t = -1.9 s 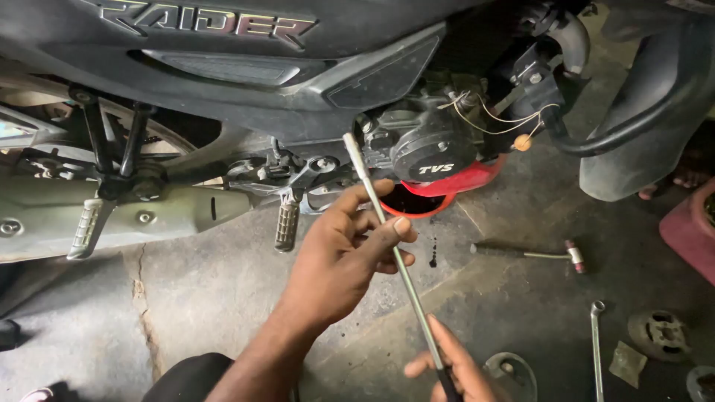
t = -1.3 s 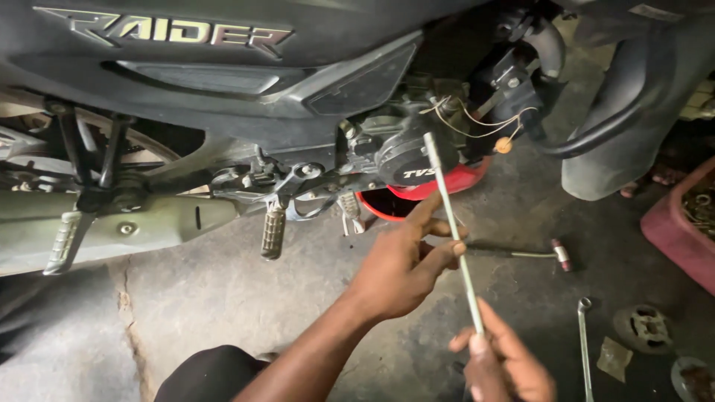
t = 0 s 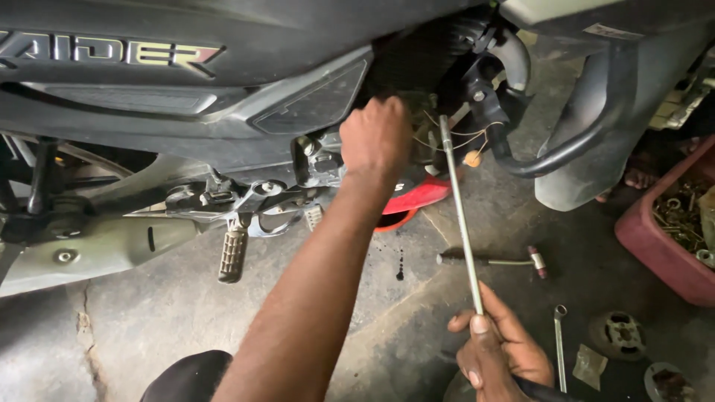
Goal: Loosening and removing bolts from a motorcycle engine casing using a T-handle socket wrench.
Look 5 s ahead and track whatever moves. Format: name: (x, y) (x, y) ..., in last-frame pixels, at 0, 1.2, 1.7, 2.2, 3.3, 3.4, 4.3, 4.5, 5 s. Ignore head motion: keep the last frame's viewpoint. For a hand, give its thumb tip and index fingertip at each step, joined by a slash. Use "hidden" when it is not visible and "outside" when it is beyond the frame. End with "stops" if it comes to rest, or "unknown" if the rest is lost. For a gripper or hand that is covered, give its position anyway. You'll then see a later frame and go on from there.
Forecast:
T-handle socket wrench: (467, 248) (427, 231) (422, 226) (433, 226) (436, 239) (430, 227) (418, 227) stops
string with orange bead: (473, 159) (448, 172) stops
left hand: (394, 115)/(393, 120) (428, 213)/(411, 177) (440, 240)/(427, 233) (449, 269)/(456, 259) (441, 213)/(467, 228) (435, 214)/(462, 225) (425, 212)/(431, 219) (422, 218)/(424, 212) (422, 221)/(424, 213)
right hand: (479, 323)/(475, 288) (444, 295)/(435, 265) (451, 285)/(435, 265) (452, 290)/(448, 264) unknown

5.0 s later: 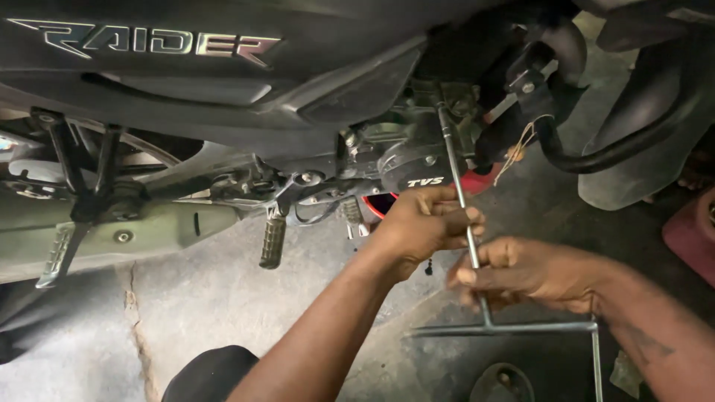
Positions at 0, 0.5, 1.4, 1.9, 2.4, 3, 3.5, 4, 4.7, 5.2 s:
T-handle socket wrench: (465, 216) (469, 219) (421, 254) (402, 229) (417, 226) (425, 229) (423, 230) (429, 237) (433, 232) (443, 237)
left hand: (474, 215)/(473, 207) (474, 224)/(476, 213) (429, 246)/(434, 228) (411, 215)/(418, 204) (420, 205)/(430, 194) (471, 309)/(396, 289) (441, 295)/(420, 269) (440, 267)/(454, 281) (454, 223)/(471, 258) (451, 210)/(479, 242)
right hand: (461, 282)/(464, 288) (469, 267)/(454, 282) (433, 114)/(440, 106) (463, 303)/(462, 307) (478, 266)/(439, 272) (527, 249)/(422, 245) (450, 287)/(423, 261) (450, 277)/(473, 254) (563, 389)/(526, 360) (462, 283)/(436, 279)

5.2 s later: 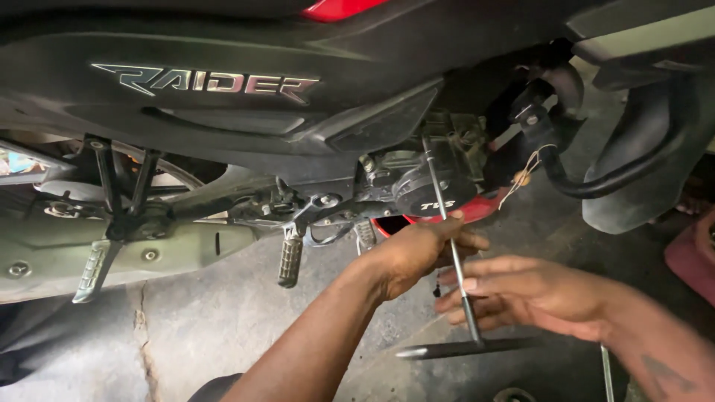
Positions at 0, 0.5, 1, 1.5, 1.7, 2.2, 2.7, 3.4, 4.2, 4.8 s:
T-handle socket wrench: (451, 240) (438, 242) (439, 243) (439, 245) (429, 244) (424, 257) (435, 275) (471, 263) (482, 244) (482, 241)
silver engine casing bolt: hidden hidden hidden hidden hidden (410, 148) (432, 230) (461, 340) stops
left hand: (458, 215)/(484, 246) (444, 232)/(447, 223) (445, 230)/(449, 230) (446, 229)/(449, 229) (438, 219)/(438, 222) (429, 229)/(436, 234) (444, 245)/(450, 246) (479, 242)/(483, 241) (552, 319)/(489, 293) (504, 288)/(509, 272)
right hand: (470, 280)/(445, 281) (431, 292)/(431, 307) (439, 299)/(421, 299) (433, 275)/(472, 289) (441, 185)/(453, 193) (406, 144)/(428, 150) (467, 329)/(477, 336) (435, 352)/(417, 335) (509, 304)/(490, 293) (500, 295)/(494, 276)

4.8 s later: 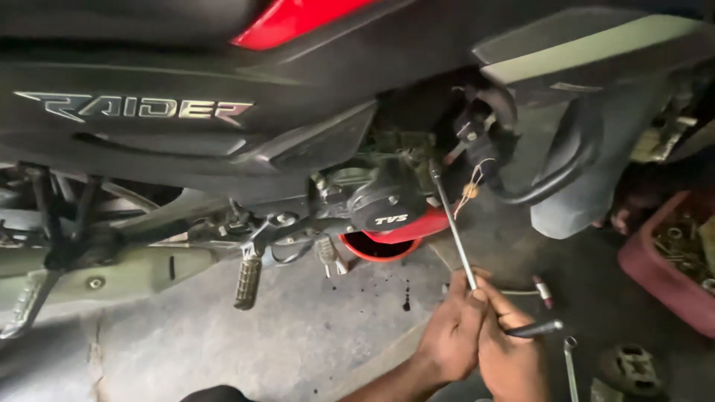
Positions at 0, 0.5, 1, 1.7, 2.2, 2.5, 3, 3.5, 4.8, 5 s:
T-handle socket wrench: (459, 246) (473, 252) (471, 254) (459, 254) (462, 252) (462, 254) (461, 259) (458, 256) (430, 298) (426, 285)
left hand: (480, 289)/(486, 274) (485, 268)/(498, 287) (472, 258)/(485, 263) (454, 239)/(470, 244) (463, 244)/(465, 233) (470, 253)/(465, 249) (471, 257)/(466, 251) (466, 259)/(470, 250) (435, 277)/(440, 279) (430, 263)/(434, 262)
right hand: (479, 296)/(473, 279) (489, 375)/(533, 343) (538, 393)/(548, 372) (466, 297)/(448, 292) (475, 304)/(440, 299) (461, 312)/(465, 313) (456, 315)/(458, 322) (455, 255)/(476, 284) (448, 340)/(453, 358) (449, 340)/(444, 353)

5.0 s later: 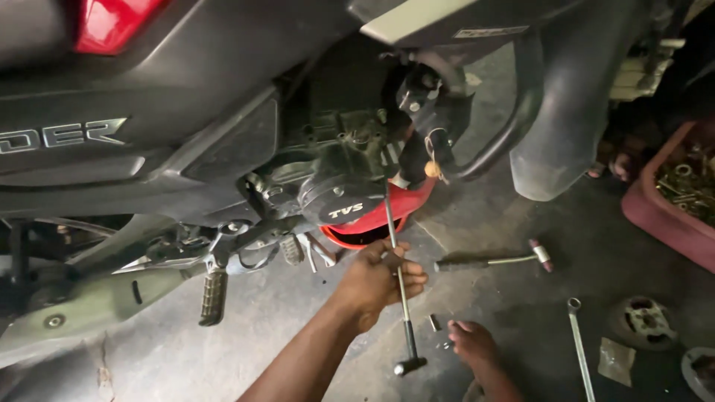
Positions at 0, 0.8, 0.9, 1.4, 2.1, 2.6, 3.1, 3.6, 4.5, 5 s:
T-handle socket wrench: (400, 276) (414, 263) (416, 262) (420, 263) (426, 264) (429, 271) (428, 265) (415, 269) (423, 269) (416, 270)
small engine casing bolt: (454, 322) hidden hidden hidden hidden hidden (423, 391) stops
left hand: (401, 253)/(408, 250) (417, 241)/(416, 238) (421, 247)/(420, 238) (443, 296)/(427, 298) (452, 289)/(449, 300) (434, 261)/(444, 282) (428, 251)/(439, 262) (418, 255)/(426, 251) (430, 259)/(426, 252) (424, 258)/(426, 247)
right hand: (453, 321)/(451, 334) (480, 316)/(424, 299) (452, 298)/(427, 299) (484, 284)/(466, 291) (416, 329)/(421, 323) (443, 339)/(439, 337) (445, 247)/(451, 238) (419, 305)/(406, 303) (413, 316)/(430, 321) (415, 271)/(438, 287)

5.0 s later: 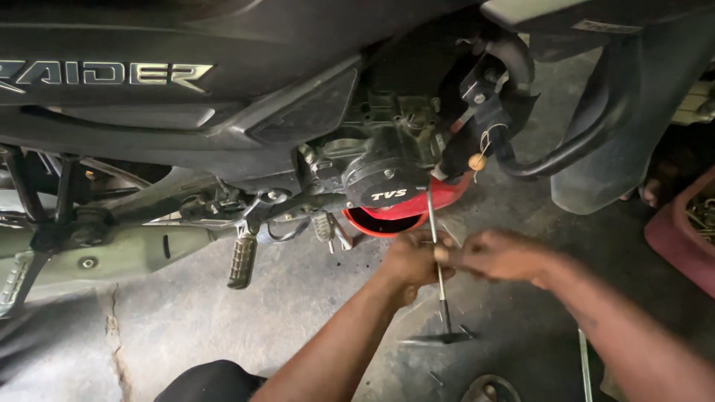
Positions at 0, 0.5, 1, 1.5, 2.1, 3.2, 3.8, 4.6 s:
T-handle socket wrench: (438, 260) (437, 263) (426, 285) (395, 295) (395, 289) (320, 275) (337, 250) (326, 250)
small engine casing bolt: hidden hidden hidden hidden (435, 171) (452, 331) stops
left hand: (448, 249)/(450, 239) (442, 237)/(441, 234) (432, 293)/(433, 289) (400, 302)/(403, 297) (401, 300)/(403, 296) (327, 275)/(340, 269) (335, 214)/(349, 206) (348, 296)/(316, 297)
right hand: (440, 260)/(459, 279) (434, 162)/(426, 158) (431, 160)/(431, 161) (446, 160)/(439, 170) (442, 162)/(437, 165) (390, 342)/(385, 325) (370, 319)/(321, 303) (356, 297)/(330, 282)

